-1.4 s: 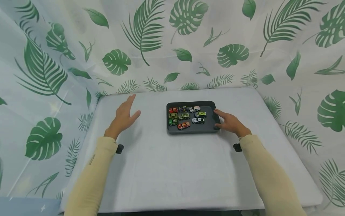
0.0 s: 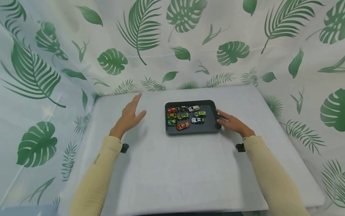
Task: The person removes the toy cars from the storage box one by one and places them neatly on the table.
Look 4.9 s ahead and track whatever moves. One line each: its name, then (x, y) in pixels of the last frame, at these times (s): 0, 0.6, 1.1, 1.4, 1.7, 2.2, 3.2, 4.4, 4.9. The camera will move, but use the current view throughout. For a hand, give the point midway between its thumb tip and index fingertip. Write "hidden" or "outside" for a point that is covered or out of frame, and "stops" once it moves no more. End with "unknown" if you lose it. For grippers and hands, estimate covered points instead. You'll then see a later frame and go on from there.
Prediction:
white toy car with pinkish roof: (194, 109) (194, 109) (194, 109) (194, 109) (194, 109) (194, 109) (196, 108) (194, 97) (178, 95)
left hand: (149, 102) (168, 94) (194, 88) (200, 94) (203, 98) (204, 105) (203, 110) (200, 100) (183, 97)

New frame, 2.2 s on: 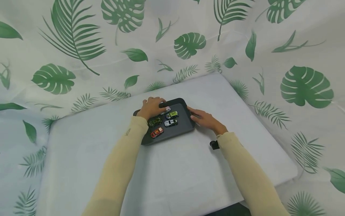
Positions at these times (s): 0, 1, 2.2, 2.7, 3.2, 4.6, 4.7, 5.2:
white toy car with pinkish roof: (166, 110) (166, 109) (159, 99) (141, 100) (123, 106) (126, 122) stops
left hand: (172, 105) (173, 109) (166, 101) (147, 101) (130, 107) (132, 121) stops

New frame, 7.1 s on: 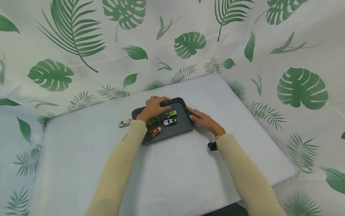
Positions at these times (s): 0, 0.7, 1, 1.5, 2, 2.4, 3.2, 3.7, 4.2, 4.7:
lime green and silver toy car: (171, 114) (172, 113) (172, 114) (171, 112) (168, 108) (158, 105) (125, 112) (122, 122) (123, 128) (123, 129)
left hand: (177, 104) (179, 112) (179, 113) (179, 113) (175, 108) (166, 106) (136, 111) (130, 122) (133, 127) (134, 127)

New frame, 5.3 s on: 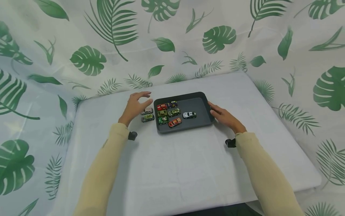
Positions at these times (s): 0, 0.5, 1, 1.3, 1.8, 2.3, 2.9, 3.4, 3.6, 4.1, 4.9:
white and black toy car: (189, 115) (189, 115) (189, 115) (189, 115) (189, 115) (191, 115) (191, 115) (188, 108) (181, 104) (170, 103) (149, 107)
left hand: (158, 97) (179, 90) (192, 95) (196, 100) (198, 109) (199, 114) (200, 115) (196, 108) (190, 105) (179, 103) (158, 107)

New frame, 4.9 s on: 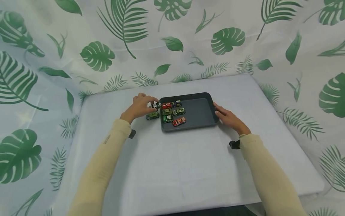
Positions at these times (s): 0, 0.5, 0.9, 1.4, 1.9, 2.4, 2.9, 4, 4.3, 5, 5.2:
white and black toy car: (155, 105) (152, 115) (153, 122) stops
orange toy car: (179, 121) (179, 121) (179, 121) (179, 121) (179, 121) (179, 121) (179, 121) (182, 120) (183, 118) (169, 106) (162, 107)
left hand: (164, 106) (159, 116) (160, 122) (162, 122) (162, 102) (182, 92) (191, 103) (190, 121) (191, 119) (177, 108) (171, 108)

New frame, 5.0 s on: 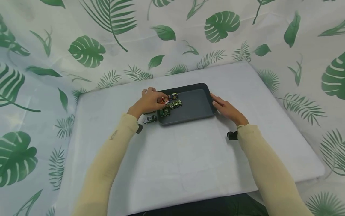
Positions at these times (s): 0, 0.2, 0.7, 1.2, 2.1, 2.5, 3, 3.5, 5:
orange toy car: (163, 100) (157, 102) (141, 107) (135, 118) (135, 121) stops
left hand: (173, 101) (167, 102) (149, 108) (143, 118) (144, 121) (144, 96) (167, 77) (186, 86) (186, 102)

